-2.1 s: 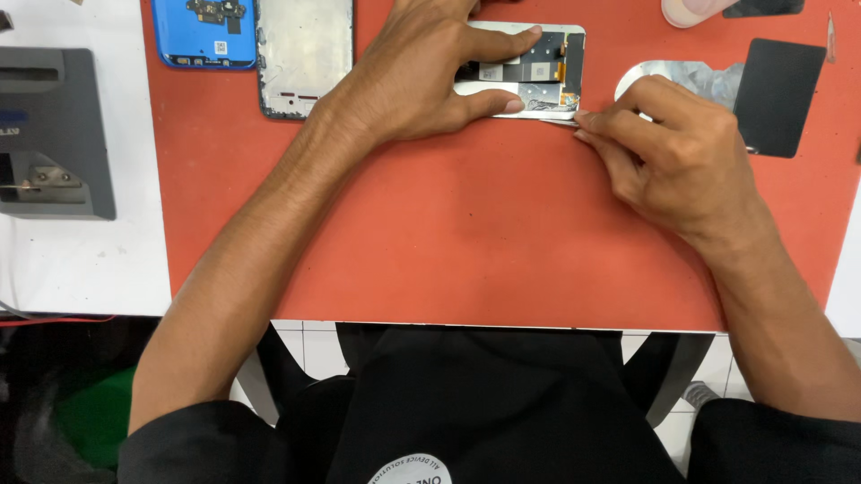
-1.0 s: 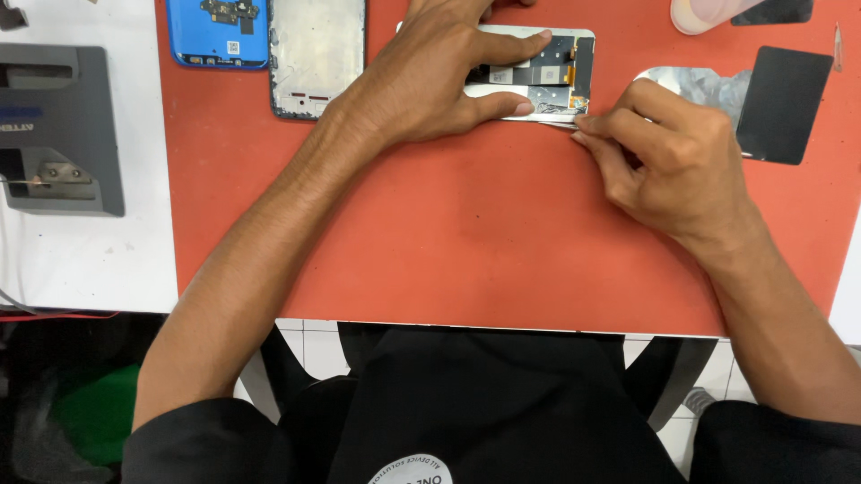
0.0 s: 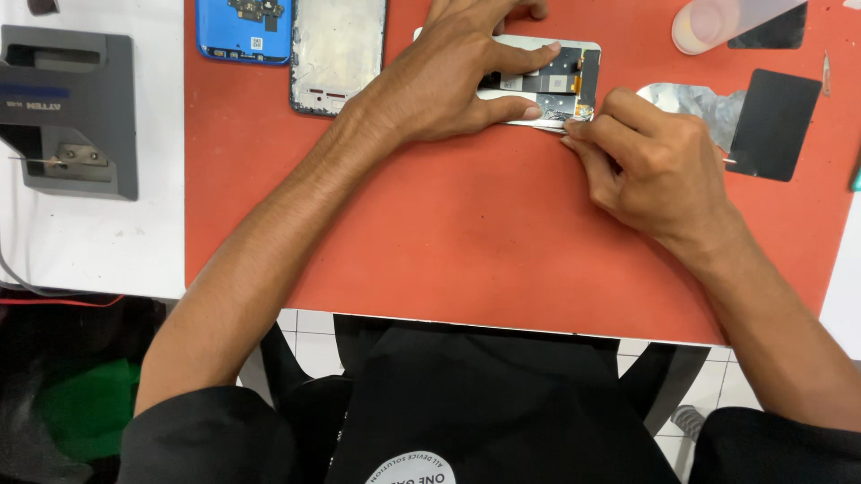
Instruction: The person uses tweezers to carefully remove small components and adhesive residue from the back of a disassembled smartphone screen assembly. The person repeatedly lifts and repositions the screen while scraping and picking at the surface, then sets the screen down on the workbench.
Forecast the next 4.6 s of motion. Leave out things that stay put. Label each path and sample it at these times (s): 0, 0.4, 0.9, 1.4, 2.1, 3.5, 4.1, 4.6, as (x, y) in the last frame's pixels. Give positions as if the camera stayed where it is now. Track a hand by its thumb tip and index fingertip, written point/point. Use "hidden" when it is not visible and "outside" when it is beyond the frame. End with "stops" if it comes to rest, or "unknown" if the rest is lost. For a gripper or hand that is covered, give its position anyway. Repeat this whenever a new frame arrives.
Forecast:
metal tweezers: (635, 145) (645, 142) (650, 144) (620, 142) (617, 138) (613, 125) (609, 129) (593, 138)
left hand: (535, 111)/(556, 60) (536, 110)/(554, 62) (516, 118)/(559, 64) (515, 108)/(558, 68) (515, 112)/(553, 67) stops
right hand: (575, 127)/(582, 130) (580, 124)/(585, 132) (592, 125)/(598, 136) (559, 121)/(577, 136) (573, 122)/(567, 118) (573, 118)/(593, 111) (551, 130)/(584, 104) (568, 119)/(568, 124)

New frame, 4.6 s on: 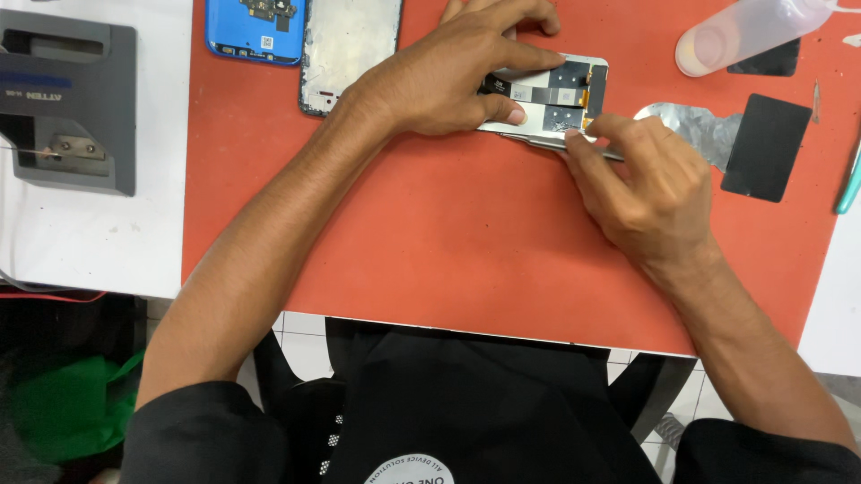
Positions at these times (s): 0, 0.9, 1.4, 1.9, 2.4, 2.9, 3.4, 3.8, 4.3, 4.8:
smartphone screen assembly: (513, 90) (515, 91) (517, 89) (516, 88) (519, 80) (532, 88) (530, 92) stops
metal tweezers: (600, 152) (635, 156) (671, 139) (662, 152) (665, 153) (695, 118) (707, 143) (699, 148) (690, 154) (682, 161)
left hand: (519, 127)/(561, 72) (568, 121)/(552, 141) (480, 18)/(474, 50) (510, 29)/outside (516, 105)/(533, 87) (535, 104)/(565, 82) (533, 109)/(557, 89) (535, 115)/(544, 100) (540, 118)/(549, 97) (542, 111)/(553, 96)
right hand: (576, 132)/(576, 137) (596, 139)/(608, 160) (618, 110)/(637, 123) (595, 128)/(587, 127) (596, 125)/(602, 125) (634, 106)/(636, 92) (626, 116)/(618, 103) (621, 122)/(612, 111) (615, 128)/(616, 116) (608, 137)/(614, 135)

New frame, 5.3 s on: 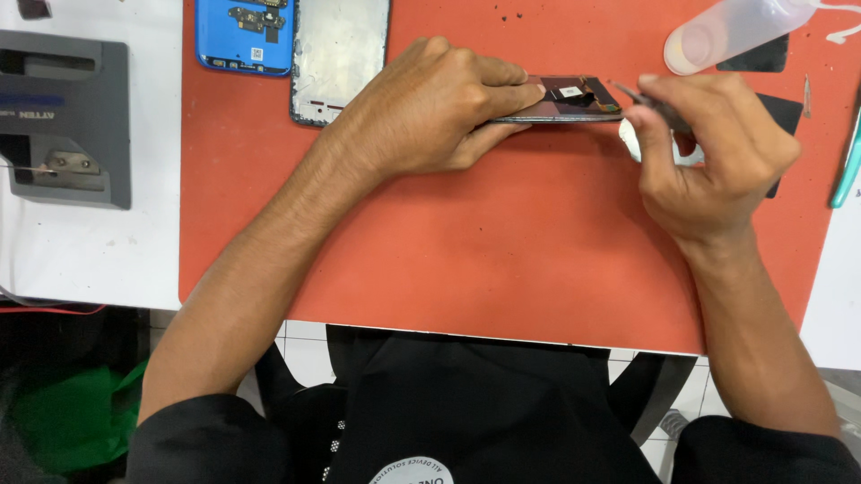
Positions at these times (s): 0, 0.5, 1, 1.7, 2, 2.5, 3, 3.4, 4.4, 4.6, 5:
smartphone screen assembly: (519, 100) (524, 98) (524, 100) (525, 102) (528, 100) (528, 101) (524, 103) (526, 102) (533, 88) (538, 90) (537, 94)
metal tweezers: (679, 124) (702, 143) (698, 150) (682, 148) (698, 149) (702, 153) (697, 159) (696, 161) (651, 139) (653, 143) (640, 146)
left hand: (518, 112)/(536, 95) (519, 111)/(526, 98) (518, 110)/(527, 95) (517, 112)/(526, 97) (518, 111)/(524, 97) (518, 112)/(525, 97) (518, 114)/(526, 99) (518, 114)/(526, 99) (532, 112)/(537, 82) (537, 118)/(541, 85) (535, 122)/(543, 90)
right hand: (635, 94)/(644, 89) (609, 133)/(624, 121) (602, 132)/(621, 121) (600, 133)/(607, 131) (603, 136)/(617, 123) (605, 131)/(618, 122) (598, 136)/(615, 120) (609, 123)/(612, 128) (570, 128)/(582, 115) (569, 131)/(583, 117) (562, 129)/(575, 118)

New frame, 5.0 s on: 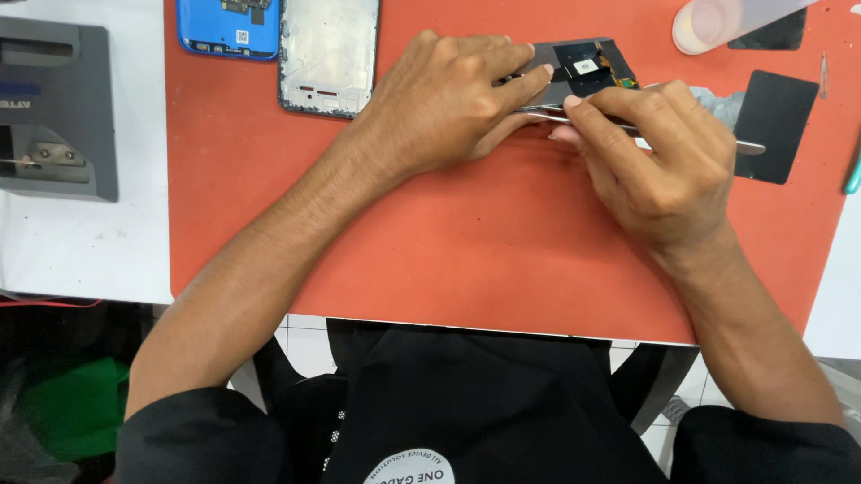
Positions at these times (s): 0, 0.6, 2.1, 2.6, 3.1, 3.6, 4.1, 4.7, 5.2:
metal tweezers: (643, 130) (644, 136) (696, 120) (674, 127) (657, 140) (673, 128) (656, 135) (690, 129) (647, 144)
left hand: (533, 106)/(541, 72) (541, 99)/(542, 76) (516, 77)/(561, 69) (564, 86)/(589, 72) (540, 27)/(486, 25) (546, 123)/(535, 45) (529, 114)/(535, 48) (514, 119)/(536, 48) (518, 115)/(535, 45)
right hand: (561, 114)/(574, 102) (561, 113)/(578, 109) (600, 99)/(627, 105) (593, 104)/(614, 96) (588, 130)/(593, 128) (592, 112)/(599, 129) (584, 129)/(589, 139) (612, 123)/(622, 127) (579, 129)/(584, 130)

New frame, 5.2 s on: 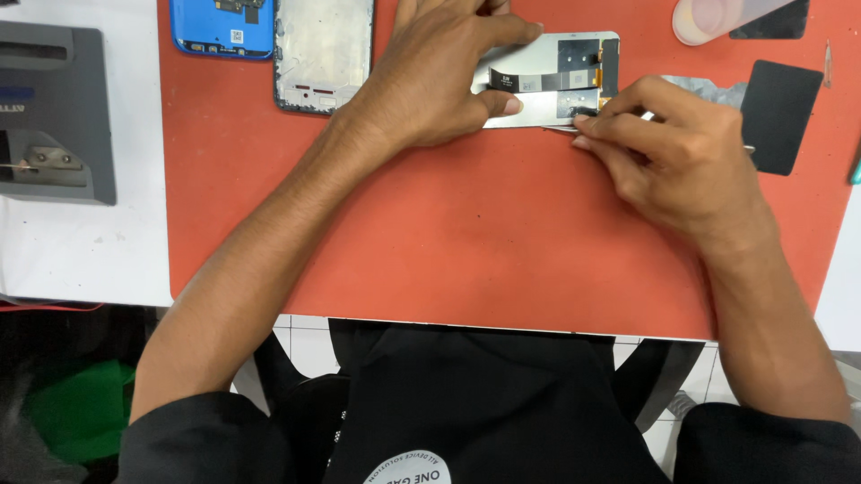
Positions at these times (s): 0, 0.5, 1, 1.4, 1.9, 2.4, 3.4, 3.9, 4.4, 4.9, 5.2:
smartphone screen assembly: (526, 81) (522, 81) (520, 81) (522, 81) (523, 82) (523, 81) (523, 82) (525, 82) (527, 80) (528, 62) (526, 61)
metal tweezers: (648, 138) (611, 139) (596, 143) (615, 132) (613, 125) (615, 124) (614, 125) (606, 123) (633, 127) (563, 150) (569, 150)
left hand: (517, 111)/(533, 40) (514, 113)/(527, 44) (518, 114)/(533, 38) (499, 118)/(527, 35) (500, 118)/(527, 36) (499, 118)/(524, 35) (499, 120)/(524, 41) (502, 121)/(526, 41) (497, 135)/(526, 59) (505, 61)/(519, 10) (469, 42)/(493, 19)
right hand: (579, 124)/(584, 125) (551, 122)/(554, 138) (559, 133)/(535, 124) (554, 119)/(548, 119) (564, 118)/(587, 109) (601, 94)/(601, 113) (570, 116)/(596, 108) (564, 119)/(581, 107) (576, 131)/(582, 113) (515, 127)/(511, 130) (535, 109)/(538, 118)

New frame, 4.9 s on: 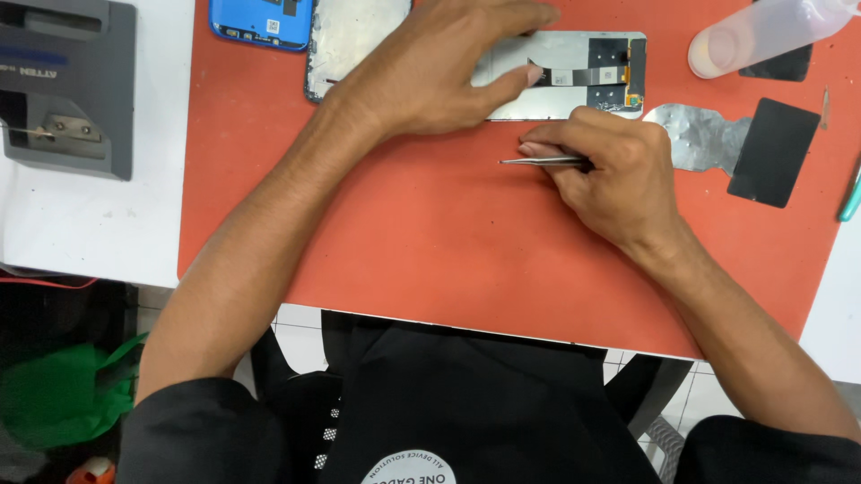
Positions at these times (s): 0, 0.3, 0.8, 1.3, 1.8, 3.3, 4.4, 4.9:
smartphone screen assembly: (553, 75) (552, 75) (561, 100) (565, 99) stops
metal tweezers: (579, 163) (583, 163) outside (627, 26) (628, 54) (643, 71) (648, 140) (646, 142)
left hand: (533, 72)/(550, 25) (499, 51)/(524, 32) (500, 94)/(510, 71) outside/(502, 10) (540, 18)/(518, 44) outside/(492, 8) (540, 125)/(551, 71) (533, 100)/(550, 78)
right hand: (534, 137)/(529, 139) (554, 121)/(556, 130) outside/(602, 2) (556, 17)/outside (570, 26)/(578, 44) (599, 65)/(608, 42) (592, 126)/(589, 133) (602, 129)/(597, 124)

